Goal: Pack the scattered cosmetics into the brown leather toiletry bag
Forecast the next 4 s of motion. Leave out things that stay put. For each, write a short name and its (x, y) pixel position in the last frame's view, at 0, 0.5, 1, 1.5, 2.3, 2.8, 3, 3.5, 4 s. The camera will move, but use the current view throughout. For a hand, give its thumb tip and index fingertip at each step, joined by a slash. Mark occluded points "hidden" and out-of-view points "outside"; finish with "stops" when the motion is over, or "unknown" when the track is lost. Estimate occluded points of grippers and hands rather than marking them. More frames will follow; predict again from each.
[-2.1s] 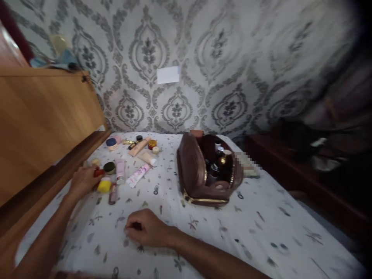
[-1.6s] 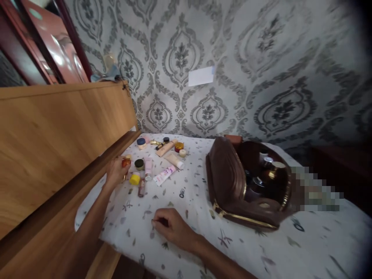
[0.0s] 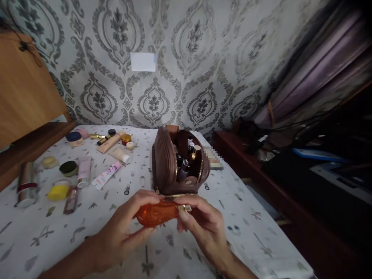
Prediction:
orange translucent bottle: (161, 213) (183, 190) (202, 170) (195, 177) hidden hidden hidden hidden hidden
left hand: (150, 226)/(159, 203) (185, 201)/(188, 175) (178, 205)/(190, 181) (177, 203)/(189, 184) stops

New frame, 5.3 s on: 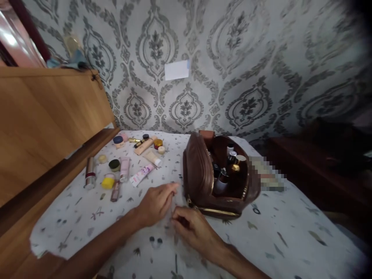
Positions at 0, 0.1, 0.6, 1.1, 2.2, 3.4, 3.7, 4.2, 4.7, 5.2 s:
small foundation bottle with black collar and gold cap: (138, 144) (138, 144) (138, 144) (138, 144) (140, 142) (162, 176) (165, 178) (157, 187) (158, 191) (159, 192)
left hand: (171, 194)/(181, 186) (161, 183)/(169, 177) (143, 178)/(143, 171) (142, 175)/(141, 175) (141, 143)/(137, 144) (156, 183)/(159, 181) (164, 194)/(163, 191) (151, 183)/(156, 176) (147, 179)/(145, 189) (150, 182)/(145, 189)
right hand: (175, 220)/(180, 229) (164, 213)/(164, 216) (153, 202)/(150, 201) (154, 202)/(150, 204) (157, 203)/(150, 202) (161, 186)/(155, 179) (163, 186)/(159, 187) (154, 194)/(157, 195) (154, 198)/(158, 197) (153, 198)/(157, 197)

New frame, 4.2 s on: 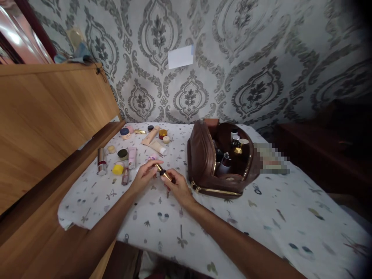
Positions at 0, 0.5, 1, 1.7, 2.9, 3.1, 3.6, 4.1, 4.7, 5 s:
small foundation bottle with black collar and gold cap: (163, 172) (164, 176) (164, 177) (164, 176) (165, 176) (166, 176) (165, 176) (165, 176) (171, 178) (170, 184)
left hand: (158, 167)/(162, 162) (154, 164)/(153, 173) (156, 167)/(153, 173) (156, 168)/(158, 166) (158, 169)/(157, 170) (159, 169)/(159, 165) (159, 168)/(156, 171) (157, 171)/(155, 170) (165, 174)/(166, 171) (163, 175)/(166, 173)

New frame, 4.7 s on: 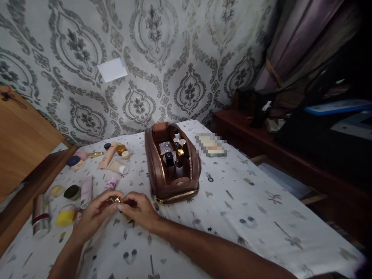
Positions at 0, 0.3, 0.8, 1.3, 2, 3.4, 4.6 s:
small foundation bottle with black collar and gold cap: (123, 208) (121, 217) (162, 177) (168, 156) (171, 169) hidden hidden
left hand: (117, 203)/(121, 197) (113, 207)/(119, 202) (156, 208)/(161, 184) (170, 209)/(176, 188) (170, 211)/(175, 189) (168, 210)/(170, 184) (98, 160)/(101, 154)
right hand: (116, 206)/(119, 208) (108, 219)/(116, 214) (158, 172)/(163, 165) (166, 153)/(170, 149) (175, 170)/(174, 169) (164, 186)/(174, 198) (116, 220)/(112, 227)

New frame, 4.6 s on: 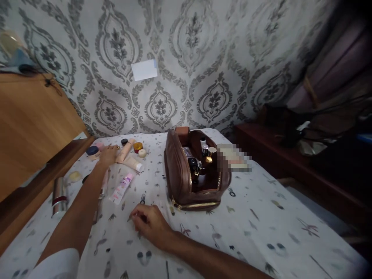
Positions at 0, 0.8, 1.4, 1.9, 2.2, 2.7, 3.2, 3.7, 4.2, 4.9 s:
slim shiny gold tube: (116, 147) (112, 151) (131, 202) (125, 203) (125, 206) (124, 206) (125, 206) (127, 208) (127, 208) (129, 219)
left hand: (115, 153)/(117, 147) (111, 148)/(111, 148) (131, 188)/(137, 185) (121, 183)/(130, 186) (127, 189)/(128, 193) (129, 192)/(128, 195) (128, 190)/(132, 188) (129, 193)/(132, 185) (130, 194)/(131, 190) (132, 200)/(132, 195)
right hand: (134, 217)/(129, 223) (133, 212)/(131, 213) (135, 201)/(134, 207) (130, 207)/(135, 208) (129, 208)/(134, 208) (129, 208)/(134, 208) (130, 208)/(134, 208) (131, 206)/(134, 207) (132, 205)/(135, 208) (129, 212)/(131, 213)

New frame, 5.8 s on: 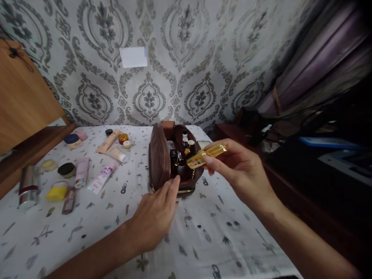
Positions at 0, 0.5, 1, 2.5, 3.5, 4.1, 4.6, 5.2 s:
slim shiny gold tube: (206, 156) (179, 164) hidden hidden hidden hidden hidden hidden
left hand: (173, 201)/(181, 177) (165, 205)/(180, 188) (165, 206)/(178, 188) (165, 203)/(178, 187) (164, 202)/(178, 186) (165, 202)/(178, 186) (163, 202)/(179, 186) (164, 200)/(179, 182)
right hand: (202, 158)/(205, 154) (179, 168)/(178, 170) (178, 174)/(179, 178) (175, 170)/(172, 169) (179, 173)/(178, 172) (175, 170)/(172, 168) (175, 170)/(172, 168) (183, 157)/(182, 166)

